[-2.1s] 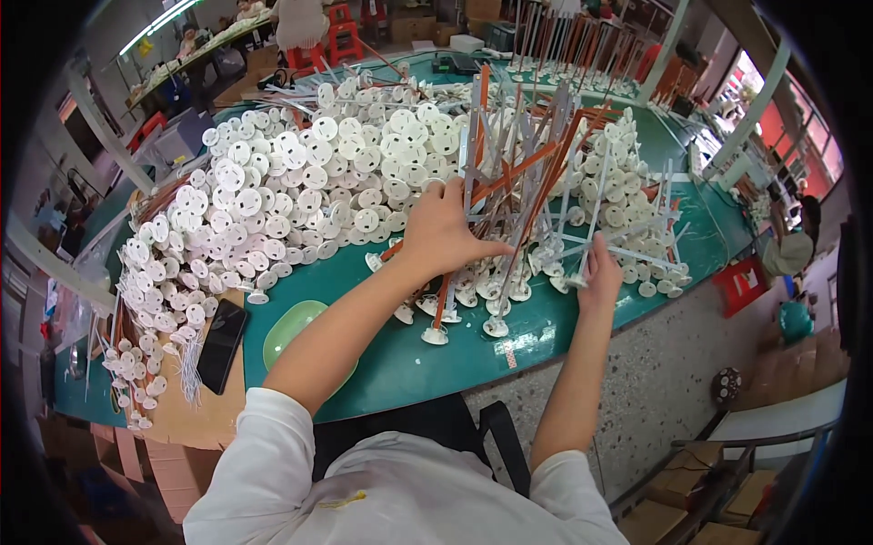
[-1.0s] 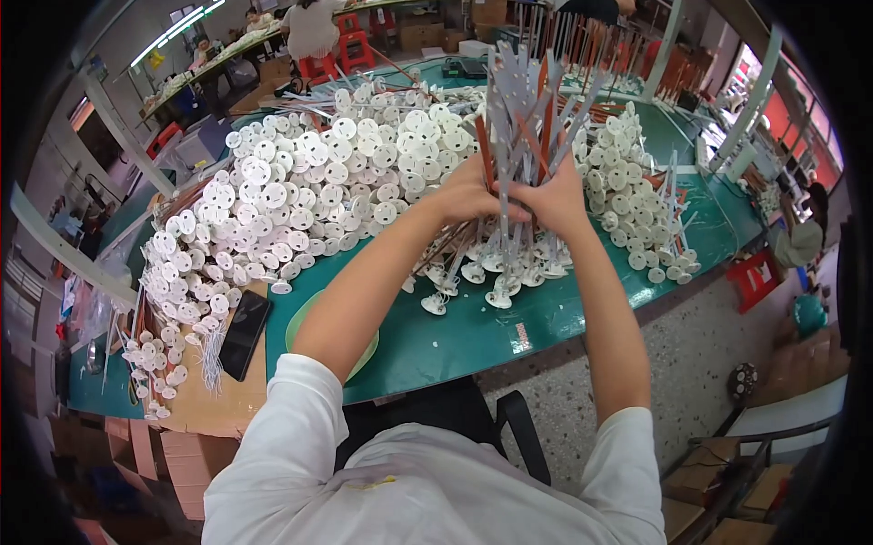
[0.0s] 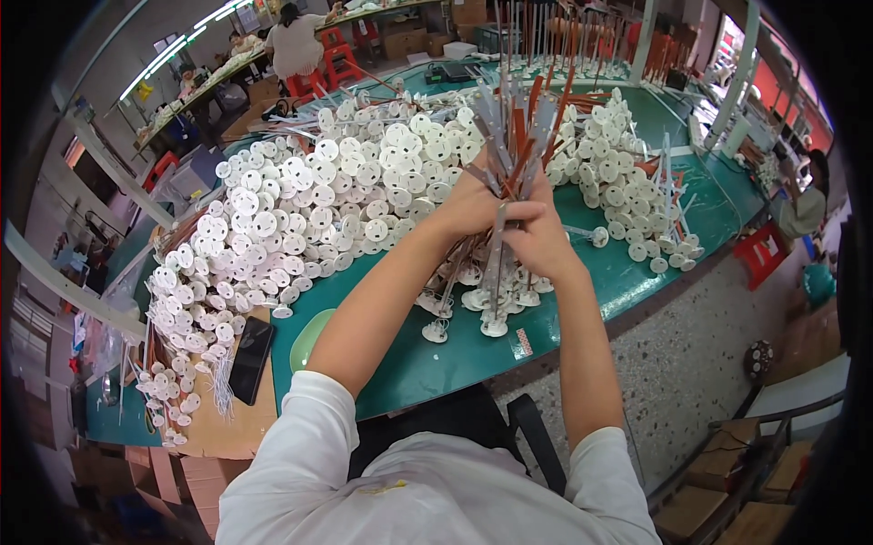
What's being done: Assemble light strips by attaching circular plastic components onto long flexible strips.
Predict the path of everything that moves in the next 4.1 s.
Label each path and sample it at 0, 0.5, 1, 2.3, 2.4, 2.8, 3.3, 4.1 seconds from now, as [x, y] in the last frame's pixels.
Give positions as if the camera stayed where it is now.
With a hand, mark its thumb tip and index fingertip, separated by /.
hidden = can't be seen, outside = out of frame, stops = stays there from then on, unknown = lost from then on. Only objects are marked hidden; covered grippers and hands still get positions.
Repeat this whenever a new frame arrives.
bundle of grey and orange light strips: [502, 211] [501, 206] [502, 207] [494, 207] [490, 201] [496, 205] [492, 200] [534, 196]
left hand: [540, 220]/[528, 148] [522, 202]/[519, 181] [526, 203]/[513, 170] [526, 210]/[518, 194] [517, 194]/[507, 179] [514, 206]/[504, 171] [529, 205]/[516, 157] [564, 159]/[562, 173]
right hand: [502, 225]/[533, 157] [570, 237]/[570, 196] [631, 248]/[634, 246] [508, 219]/[522, 200] [500, 232]/[520, 200] [501, 230]/[509, 164] [481, 227]/[493, 132] [541, 170]/[541, 153]

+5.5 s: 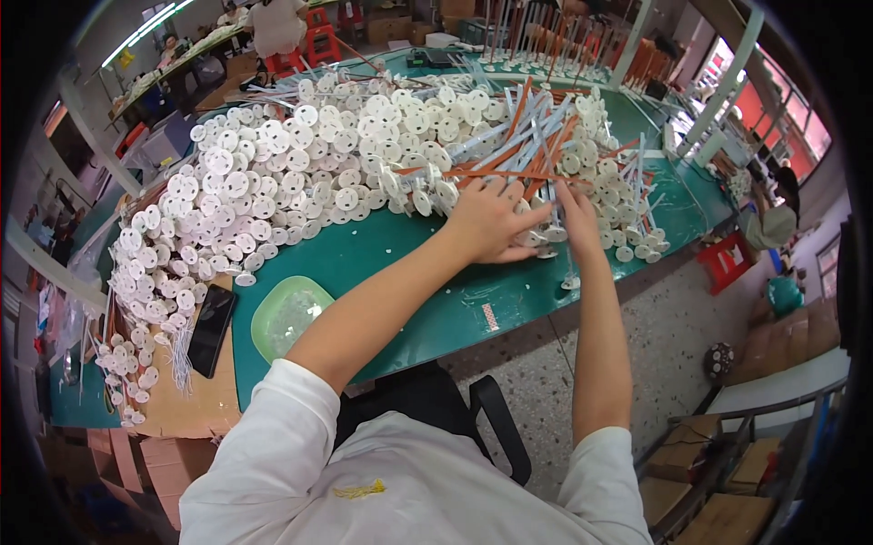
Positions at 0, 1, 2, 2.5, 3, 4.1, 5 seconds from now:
bundle of grey and orange light strips: [507, 161] [489, 176] [523, 178] [501, 178] [490, 193] stops
light strip with round white base: hidden hidden hidden [509, 236] [509, 236] [353, 295] [217, 168]
left hand: [532, 252]/[548, 212] [477, 257]/[486, 207] [498, 247]/[502, 197] [399, 366]/[401, 314] [219, 365]/[218, 367] [329, 415]/[328, 379] [261, 255]/[283, 252]
right hand: [560, 188]/[562, 188] [522, 192]/[525, 181] [558, 223]/[583, 208] [534, 185]/[568, 175] [577, 224]/[601, 221] [370, 412]/[365, 414] [286, 256]/[272, 248]

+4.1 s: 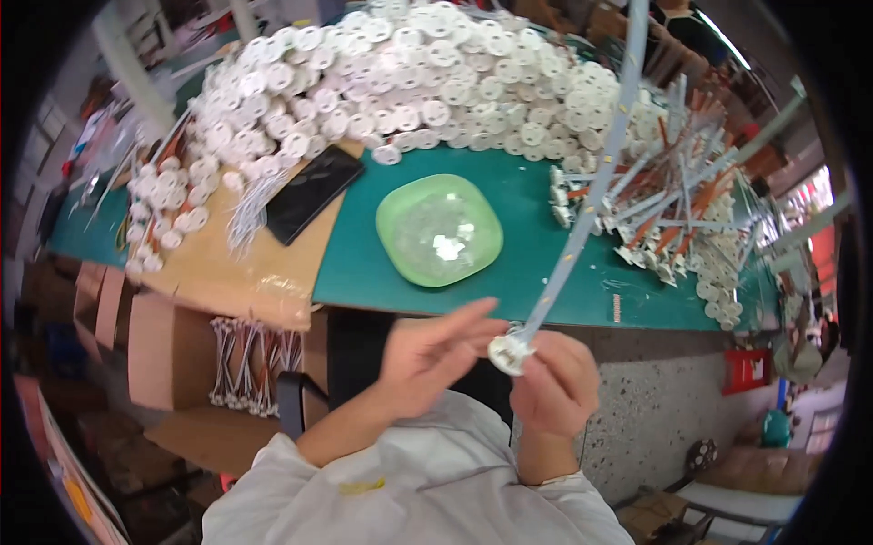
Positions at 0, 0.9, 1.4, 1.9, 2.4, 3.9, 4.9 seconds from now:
light strip with round white base: [587, 218] [462, 20] [450, 64] [434, 90] [370, 75] [290, 248] [275, 365]
left hand: [463, 343]/[478, 300] [452, 133]/[474, 143] [451, 171]/[452, 165] [446, 166]/[468, 114] [428, 138]/[426, 106] [365, 338]/[395, 235] [402, 407]/[405, 343]
right hand: [521, 354]/[528, 354] [488, 146]/[488, 128] [472, 171]/[472, 151] [464, 171]/[460, 152] [459, 260]/[447, 246] [455, 334]/[462, 329] [413, 385]/[413, 383]

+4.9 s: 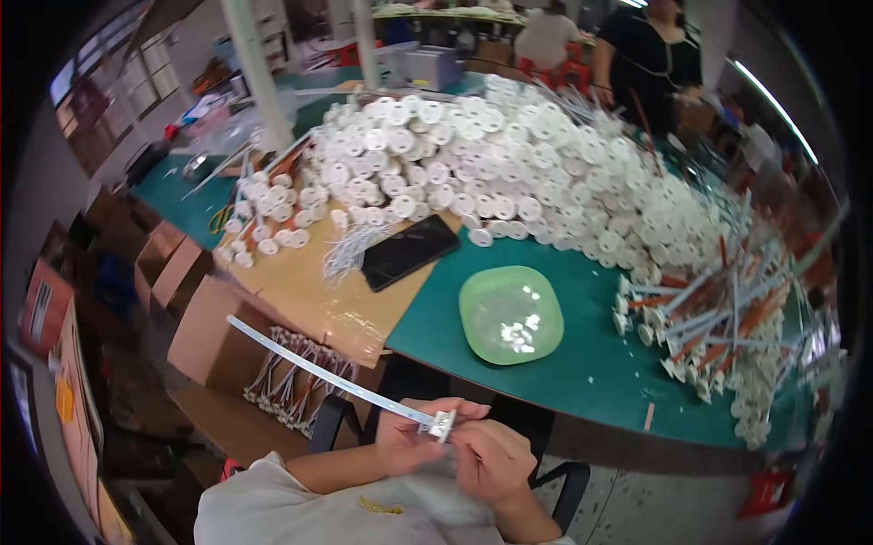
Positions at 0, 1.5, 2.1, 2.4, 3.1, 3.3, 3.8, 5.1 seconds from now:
light strip with round white base: [348, 386] [316, 371] [319, 364] [314, 370] [279, 215] [240, 170] hidden hidden
left hand: [440, 453]/[460, 402] [431, 454]/[448, 403] [388, 407]/[409, 361] [396, 422]/[409, 372] [284, 240]/[278, 235] [246, 185]/[236, 195] [276, 200]/[291, 206] [484, 360]/[501, 334]
right hand: [455, 437]/[456, 436] [440, 441]/[442, 438] [418, 398]/[416, 394] [421, 413]/[419, 410] [451, 373]/[448, 357] [518, 387]/[511, 386] [638, 382]/[639, 383] [497, 369]/[500, 350]

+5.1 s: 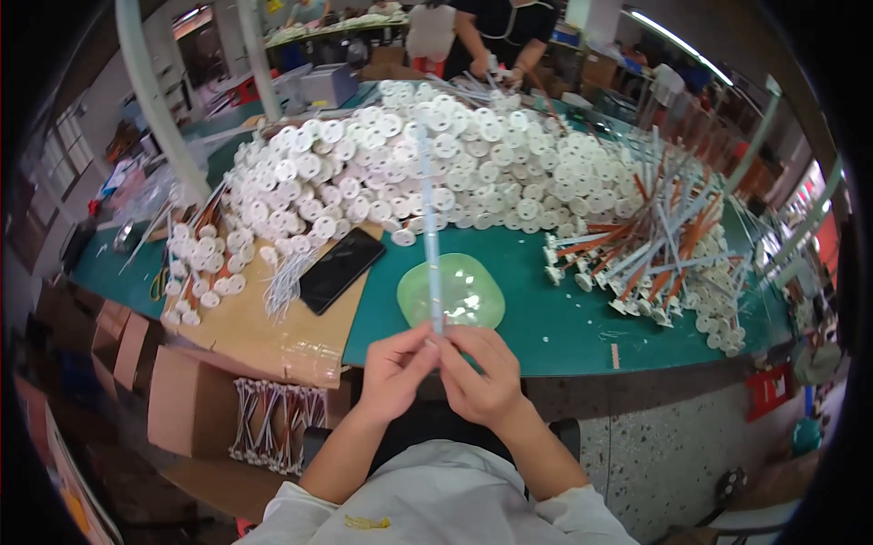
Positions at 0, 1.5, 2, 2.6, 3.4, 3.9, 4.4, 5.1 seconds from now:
light strip with round white base: [431, 238] [297, 263] [304, 246] [373, 318] [371, 353] [364, 357] [340, 359] [169, 222]
left hand: [432, 349]/[442, 320] [383, 325]/[380, 292] [392, 316]/[391, 289] [446, 379]/[457, 334] [464, 407]/[464, 361] [467, 415]/[462, 374] [455, 415]/[450, 375] [177, 244]/[175, 225]
right hand: [447, 353]/[443, 334] [461, 301]/[453, 291] [479, 301]/[473, 294] [481, 380]/[487, 378] [481, 393]/[487, 394] [482, 399]/[485, 397] [465, 401]/[468, 401] [474, 346]/[473, 345]

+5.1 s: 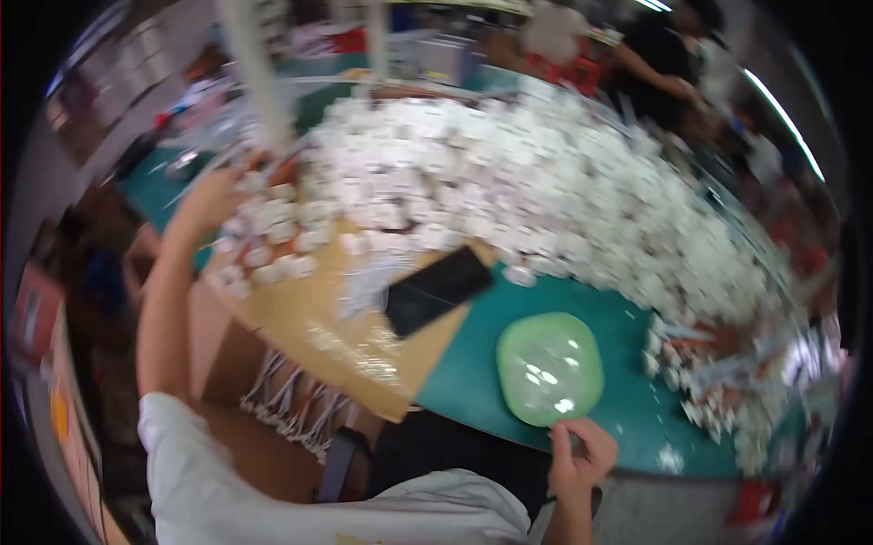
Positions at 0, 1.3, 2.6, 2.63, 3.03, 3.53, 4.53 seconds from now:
light strip with round white base: hidden hidden [763, 398] [764, 396] [774, 402] [804, 439] [384, 481]
left hand: [247, 194]/[249, 171] [458, 396]/[458, 398] [424, 401]/[422, 404] [423, 401]/[421, 403] [429, 399]/[427, 402] [468, 418]/[469, 418] [495, 500]/[526, 486]
right hand: [561, 426]/[562, 426] [750, 388]/[751, 379] [735, 403]/[739, 402] [737, 403]/[739, 403] [767, 402]/[764, 404] [787, 434]/[788, 424] [490, 519]/[528, 486]

